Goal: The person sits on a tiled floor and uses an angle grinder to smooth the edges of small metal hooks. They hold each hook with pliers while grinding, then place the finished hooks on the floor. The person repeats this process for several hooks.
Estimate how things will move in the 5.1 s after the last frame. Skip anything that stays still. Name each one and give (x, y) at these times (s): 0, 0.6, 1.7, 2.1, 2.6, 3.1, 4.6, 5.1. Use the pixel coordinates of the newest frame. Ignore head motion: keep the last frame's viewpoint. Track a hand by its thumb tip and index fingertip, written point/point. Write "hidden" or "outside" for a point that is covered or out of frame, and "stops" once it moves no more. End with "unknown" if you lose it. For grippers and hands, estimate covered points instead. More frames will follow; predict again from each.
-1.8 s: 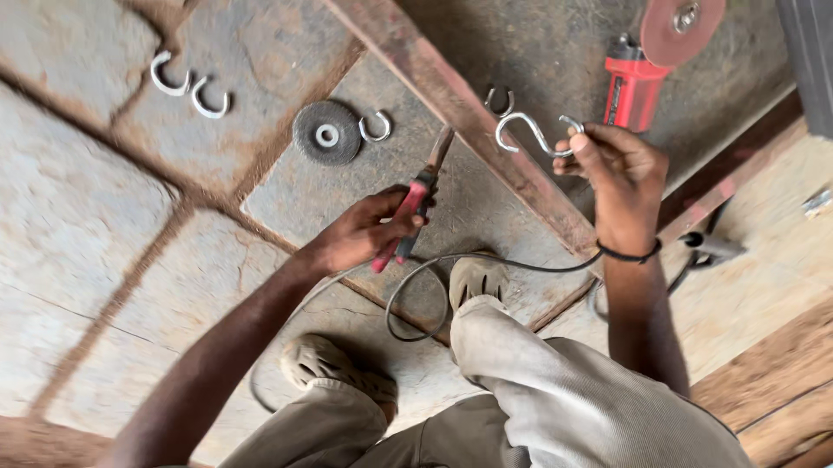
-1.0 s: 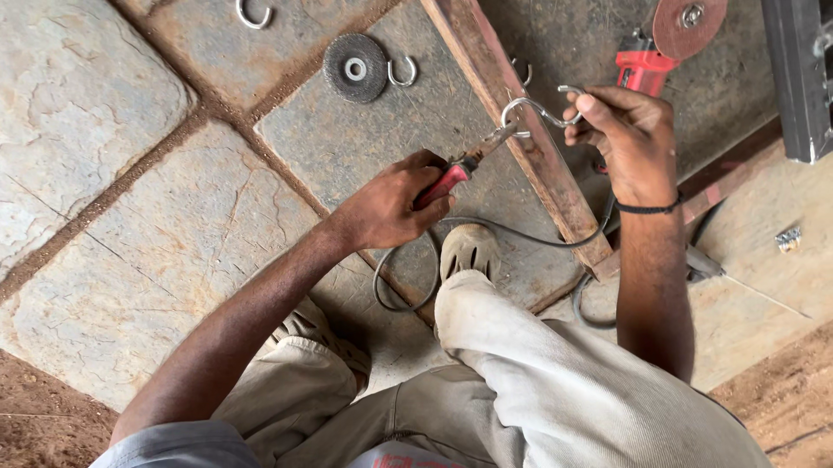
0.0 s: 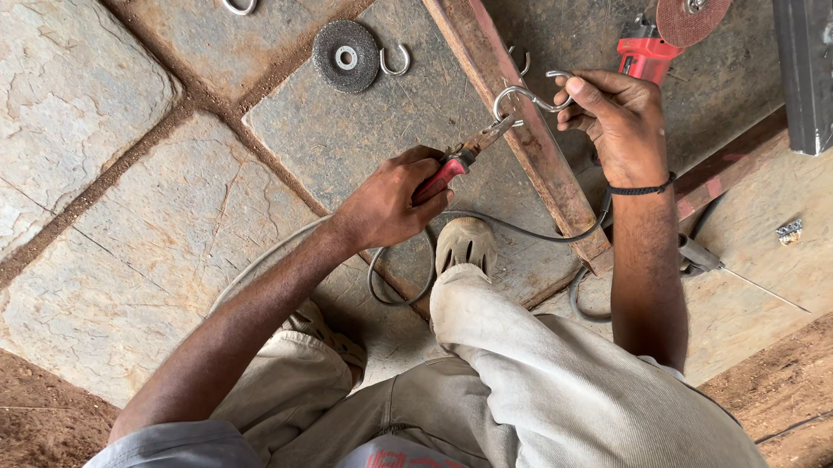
red-handled pliers: (462, 157) (461, 156) (455, 166) (455, 166) (457, 168) (455, 168) (437, 166) (446, 144)
red angle grinder: (648, 56) (648, 56) (648, 56) (648, 56) (648, 56) (648, 56) (648, 56) (659, 82)
silver metal S-hook: (532, 99) (533, 97) (522, 102) (520, 106) (521, 107) (514, 109) (492, 91) (498, 63)
left hand: (449, 195)/(435, 188) (450, 193)/(439, 168) (431, 205)/(442, 170) (427, 204)/(438, 159) (432, 205)/(440, 159) (445, 209)/(435, 184) (434, 196)/(425, 190) (437, 180)/(434, 174)
right hand: (575, 81)/(565, 79) (575, 78)/(564, 78) (562, 82)/(554, 79) (557, 86)/(547, 84) (553, 85)/(544, 83) (547, 87)/(540, 87) (642, 72)/(662, 70) (637, 93)/(649, 57)

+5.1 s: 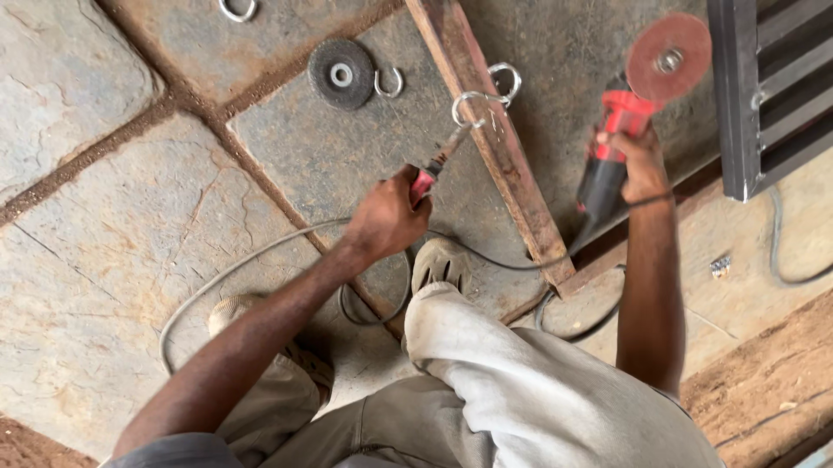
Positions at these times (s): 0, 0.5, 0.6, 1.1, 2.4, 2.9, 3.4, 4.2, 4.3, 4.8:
red-handled pliers: (433, 166) (490, 174) (486, 175) (477, 178) (469, 190) (470, 192) (460, 184) (460, 181) (461, 181) (473, 186)
red angle grinder: (622, 127) (592, 145) (584, 142) (566, 151) (560, 181) (563, 169) (553, 171) (548, 174) (547, 173) (550, 179)
silver metal S-hook: (487, 96) (557, 88) (551, 88) (537, 100) (490, 129) (491, 131) (486, 126) (485, 127) (486, 126) (493, 125)
left hand: (423, 199)/(419, 194) (509, 229)/(474, 196) (507, 232)/(471, 194) (491, 237)/(465, 186) (463, 211)/(453, 214) (463, 211)/(450, 208) (447, 205)/(440, 199) (447, 206)/(439, 197) (449, 206)/(441, 198) (466, 221)/(458, 214)
right hand: (604, 135)/(614, 104) (586, 155)/(566, 132) (580, 150)/(561, 131) (569, 144)/(546, 140) (551, 197)/(569, 165) (559, 191)/(579, 149) (562, 193)/(571, 156) (554, 190)/(570, 162) (553, 188)/(567, 159) (555, 195)/(572, 162)

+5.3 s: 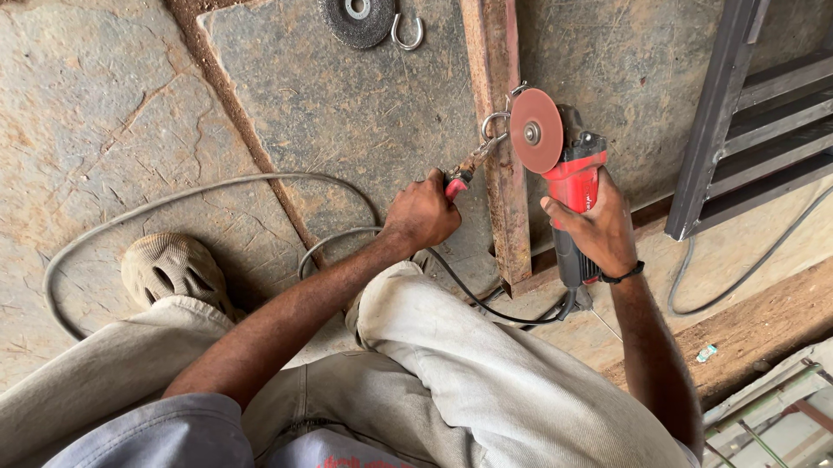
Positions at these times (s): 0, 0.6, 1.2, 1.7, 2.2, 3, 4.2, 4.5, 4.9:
red angle grinder: (573, 187) (572, 183) (571, 181) (572, 181) (573, 181) (574, 178) (576, 173) stops

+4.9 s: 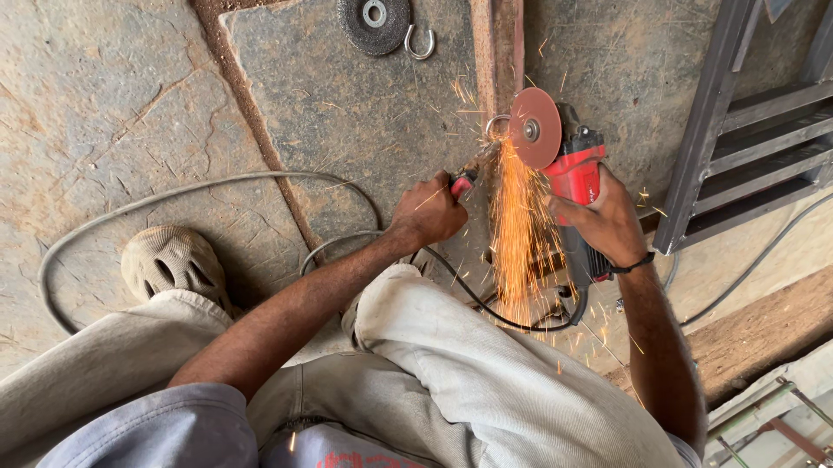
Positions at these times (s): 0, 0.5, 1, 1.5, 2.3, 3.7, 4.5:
red-handled pliers: (469, 175) (468, 174) (464, 168) (440, 137) (295, 31) stops
red angle grinder: (574, 181) (573, 183) (600, 169) (580, 175) (610, 156) stops
silver metal S-hook: (497, 120) (499, 119) (506, 113) (488, 70) outside stops
left hand: (454, 206)/(446, 193) (458, 200)/(444, 192) (447, 195)/(438, 184) (420, 154)/(411, 141) (430, 143)/(413, 85) (464, 210)/(459, 155) (59, 61)/(21, 2)
right hand: (552, 200)/(564, 176) (552, 202)/(565, 177) (574, 184)/(589, 162) (556, 187)/(571, 160) (596, 162)/(582, 151) (568, 164)/(592, 147) (571, 159)/(600, 155)

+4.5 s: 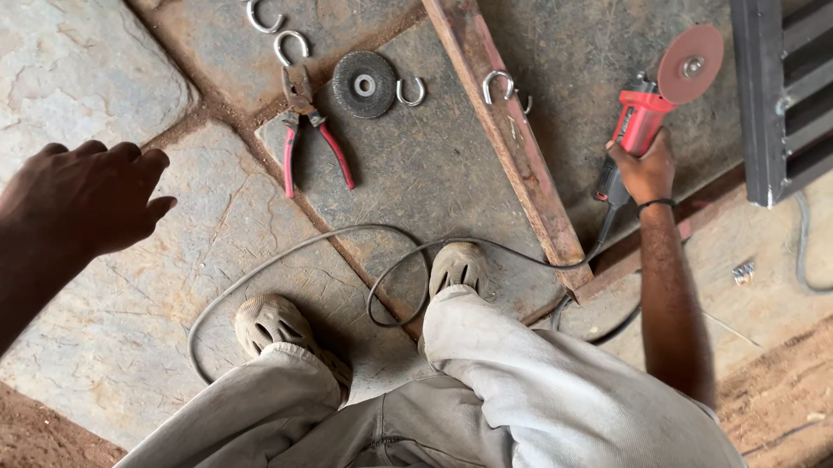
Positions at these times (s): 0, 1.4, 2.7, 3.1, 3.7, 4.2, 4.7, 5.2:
silver metal S-hook: (290, 45) (290, 45) (290, 45) (290, 45) (290, 45) (290, 45) (303, 33) (198, 50)
small silver metal hook: (410, 92) (410, 92) (410, 92) (410, 92) (410, 92) (403, 95) (379, 43) hidden
small silver metal hook: (497, 86) (543, 65) hidden hidden hidden hidden hidden hidden
left hand: (166, 202)/(140, 172) (154, 154)/(134, 116) (145, 168)/(130, 145) (143, 169)/(126, 147) (140, 169)/(121, 145) (219, 118)/(202, 84) (304, 41)/(278, 2) (223, 57)/(217, 69)
right hand: (604, 139)/(638, 124) (539, 63)/(547, 53) outside outside outside (403, 115)/(413, 79) (376, 42)/(391, 35) unknown

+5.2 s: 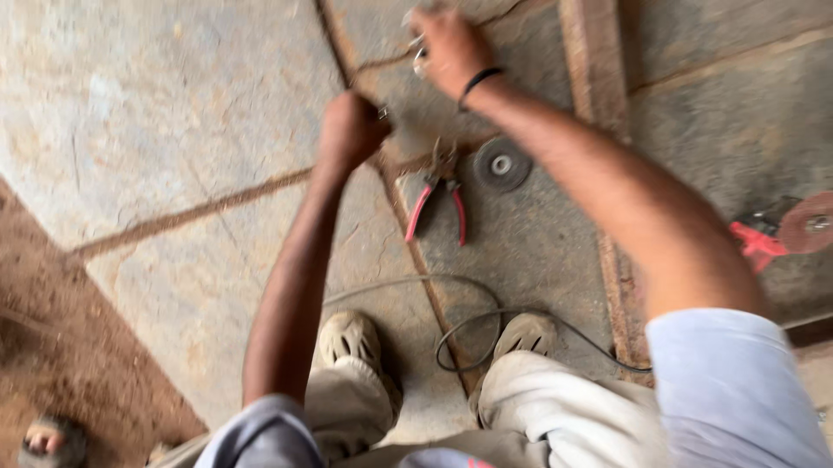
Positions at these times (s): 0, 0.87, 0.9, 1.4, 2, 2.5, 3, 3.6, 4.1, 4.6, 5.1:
silver metal S-hook: (383, 113) (475, 130) (494, 132) hidden hidden hidden hidden hidden hidden hidden hidden
left hand: (393, 116)/(384, 124) (485, 133)/(486, 111) (505, 137)/(507, 115) (659, 186)/(658, 141) (621, 211)/(620, 126) (633, 226)/(636, 128) (641, 243)/(651, 134) (488, 186)/(477, 161) (410, 183)/(406, 169) (422, 165)/(420, 101) (565, 257)/(603, 134)

